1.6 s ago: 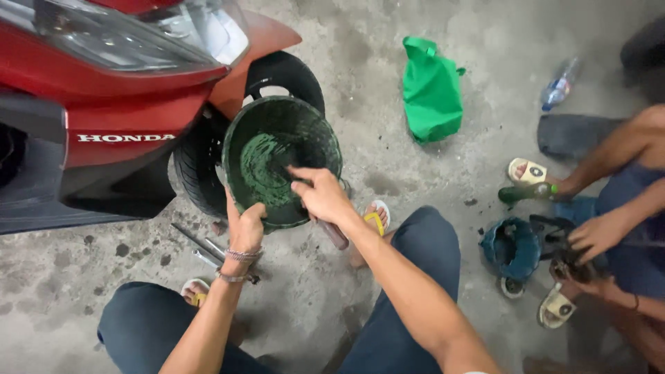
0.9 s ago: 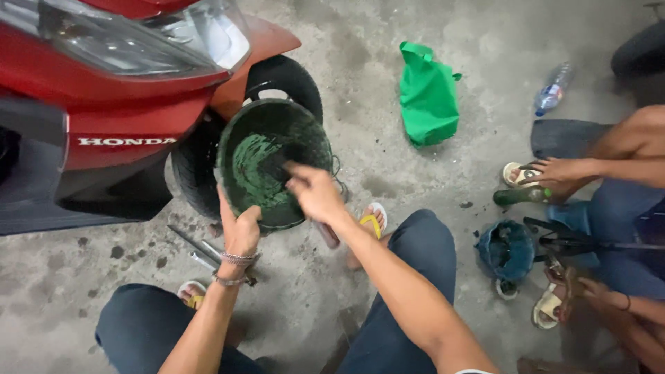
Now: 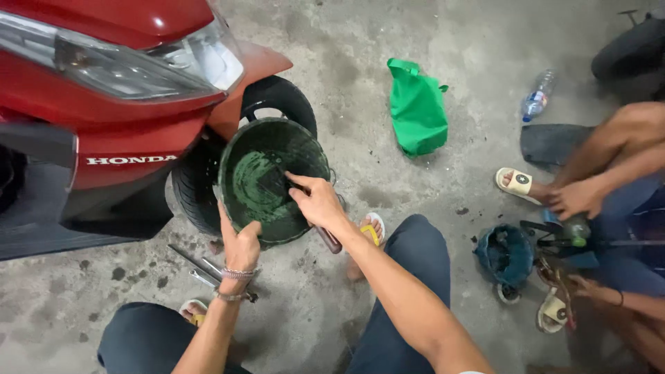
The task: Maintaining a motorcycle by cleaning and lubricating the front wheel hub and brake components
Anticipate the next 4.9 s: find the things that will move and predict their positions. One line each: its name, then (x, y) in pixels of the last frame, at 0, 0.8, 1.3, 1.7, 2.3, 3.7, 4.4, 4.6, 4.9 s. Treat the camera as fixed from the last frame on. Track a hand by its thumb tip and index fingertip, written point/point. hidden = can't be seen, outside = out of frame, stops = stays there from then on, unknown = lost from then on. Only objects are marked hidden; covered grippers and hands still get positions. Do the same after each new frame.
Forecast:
dark green plastic bucket: (273, 181) (275, 177) (288, 181) (290, 179) (285, 192) (279, 181) (278, 178) (275, 176) (272, 174)
wooden-handled screwdriver: (312, 212) (302, 227) (300, 216) (304, 212) (290, 215) (307, 229) (313, 232) stops
left hand: (259, 234)/(229, 196) (257, 231)/(235, 194) (274, 234)/(258, 196) (289, 222)/(251, 190) (268, 215)/(240, 193) (267, 230)/(256, 205) (266, 228)/(256, 210) (268, 229)/(256, 209) (268, 229)/(254, 205)
right hand: (292, 193)/(286, 174) (282, 207)/(275, 188) (283, 198)/(276, 180) (293, 191)/(290, 175) (281, 212)/(270, 200) (285, 210)/(276, 196) (289, 217)/(281, 208) (291, 210)/(285, 199) (286, 212)/(282, 203)

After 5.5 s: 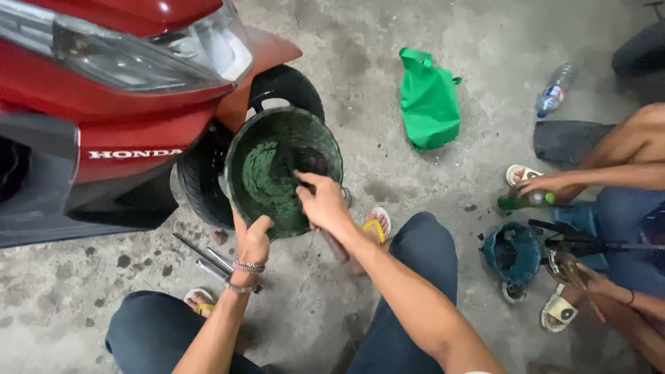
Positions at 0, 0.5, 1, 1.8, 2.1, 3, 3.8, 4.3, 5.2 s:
dark green plastic bucket: (284, 171) (283, 171) (282, 169) (279, 170) (280, 169) (284, 171) (288, 172) (299, 174) (284, 162)
wooden-handled screwdriver: (320, 216) (320, 213) (317, 220) (319, 214) (321, 222) (321, 214) (319, 207) (315, 212) (356, 172)
left hand: (273, 228)/(257, 194) (270, 229)/(249, 188) (271, 224)/(247, 185) (270, 225)/(258, 199) (268, 223)/(257, 195) (272, 228)/(260, 199) (277, 225)/(258, 188) (287, 224)/(267, 190) (245, 186)/(247, 174)
right hand: (299, 193)/(293, 177) (303, 184)/(297, 169) (292, 202)/(280, 185) (300, 191)/(292, 174) (295, 200)/(284, 186) (299, 187)/(293, 170) (307, 179)/(306, 165) (302, 178)/(302, 164) (332, 163)/(340, 155)

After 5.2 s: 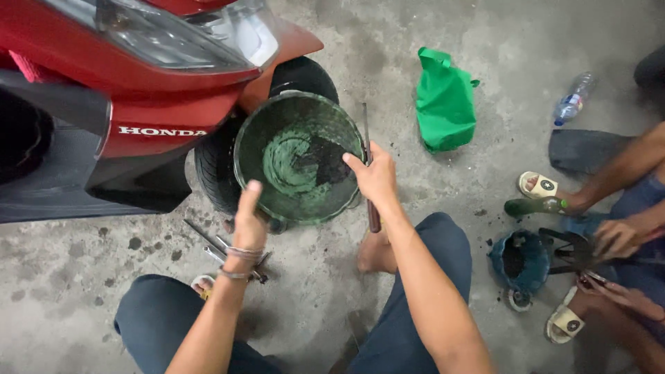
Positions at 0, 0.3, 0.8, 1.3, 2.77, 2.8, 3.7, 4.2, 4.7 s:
dark green plastic bucket: (298, 158) (302, 199) (303, 171) (316, 174) (317, 172) (316, 171) stops
wooden-handled screwdriver: (370, 171) (363, 175) (335, 199) (335, 214) (334, 210) (334, 214) (336, 223) (332, 211) (333, 215)
left hand: (260, 179)/(261, 167) (263, 200)/(264, 187) (283, 216)/(275, 183) (299, 221)/(281, 182) (297, 226)/(285, 186) (297, 225)/(286, 185) (296, 220)/(270, 185) (295, 224)/(279, 185) (294, 224)/(278, 181)
right hand: (346, 161)/(355, 153) (336, 178)/(344, 164) (319, 186)/(309, 169) (318, 187)/(312, 178) (306, 184)/(300, 171) (305, 185)/(298, 172) (310, 195)/(305, 186) (318, 180)/(313, 169) (314, 183)/(306, 171)

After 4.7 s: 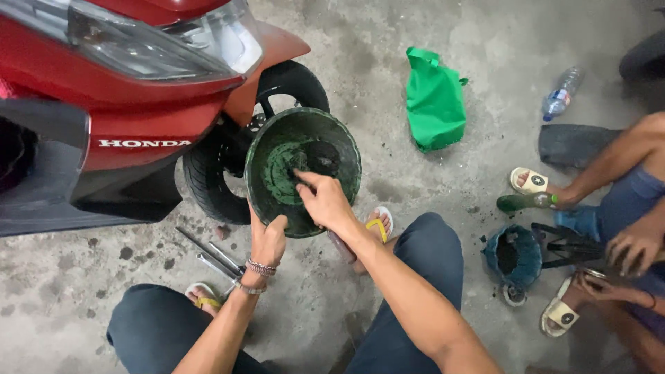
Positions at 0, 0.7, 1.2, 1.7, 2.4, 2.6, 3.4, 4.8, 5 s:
dark green plastic bucket: (302, 171) (301, 173) (299, 169) (299, 168) (300, 166) (300, 167) (304, 193) (329, 220) (328, 245)
wooden-handled screwdriver: (324, 218) (329, 221) (321, 225) (330, 222) (330, 220) (331, 222) (382, 163) (340, 266) (342, 283)
left hand: (285, 229)/(267, 187) (280, 229)/(263, 188) (285, 217)/(255, 183) (281, 219)/(261, 181) (283, 222)/(260, 184) (281, 223)/(262, 180) (282, 204)/(264, 178) (287, 194)/(265, 178) (290, 208)/(273, 184)
right hand: (304, 188)/(295, 176) (304, 191)/(299, 180) (298, 199)/(294, 184) (306, 194)/(300, 181) (303, 193)/(297, 179) (308, 194)/(303, 182) (373, 152)/(372, 154) (334, 275)/(327, 261) (335, 284)/(332, 281)

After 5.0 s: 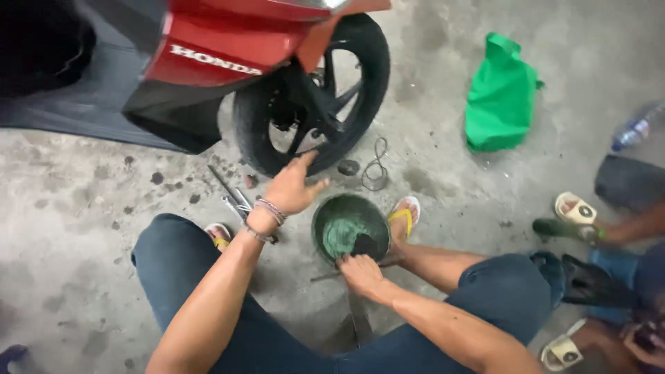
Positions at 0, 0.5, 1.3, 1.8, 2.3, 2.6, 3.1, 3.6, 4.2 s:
dark green plastic bucket: (350, 229) (302, 252) (314, 252) (301, 256) (234, 242) (195, 238) (124, 245) (35, 255) (232, 227)
wooden-handled screwdriver: (355, 270) (326, 284) (332, 278) (326, 278) (272, 255) (231, 243) (109, 247) outside (209, 280)
left hand: (327, 182)/(316, 153) (309, 188)/(300, 157) (307, 184)/(296, 152) (305, 186)/(296, 155) (258, 194)/(247, 167) (198, 201)/(191, 183) (109, 246)/(88, 229) outside (162, 227)/(137, 224)
right hand: (348, 269)/(345, 266) (317, 287)/(321, 287) (325, 286)/(330, 288) (320, 285)/(327, 284) (274, 254)/(276, 251) (237, 252)/(243, 254) (136, 278)/(149, 280) (19, 244)/(16, 242) (260, 260)/(252, 256)

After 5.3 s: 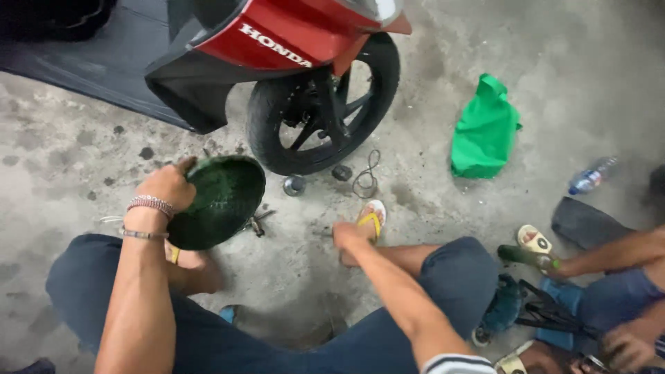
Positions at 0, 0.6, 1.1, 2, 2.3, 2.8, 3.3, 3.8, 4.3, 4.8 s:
dark green plastic bucket: (213, 202) (202, 180) (205, 180) (242, 204) (267, 202) (303, 153) (302, 150) (289, 147) (228, 179) (238, 220)
wooden-handled screwdriver: (346, 234) (312, 229) (304, 241) stops
black-handled tool with silver shaft: (257, 216) (257, 216) (257, 216) (305, 237) (356, 222) (338, 161) (339, 157) (341, 164) (295, 256) hidden
left hand: (190, 188)/(194, 170) (171, 182)/(160, 151) (172, 186)/(163, 157) (206, 198)/(213, 171) (203, 204)/(221, 187) (261, 191)/(267, 149) (261, 187)/(266, 143) (244, 173)/(253, 126) (192, 183)/(189, 156) (197, 214)/(196, 213)
right hand: (337, 238)/(341, 237) (299, 228)/(299, 223) (267, 216)/(270, 200) (304, 240)/(306, 241) (339, 220)/(363, 222) (308, 157)/(312, 147) (311, 145)/(315, 135) (300, 177)/(296, 163) (299, 252)/(303, 255) (287, 194)/(301, 183)

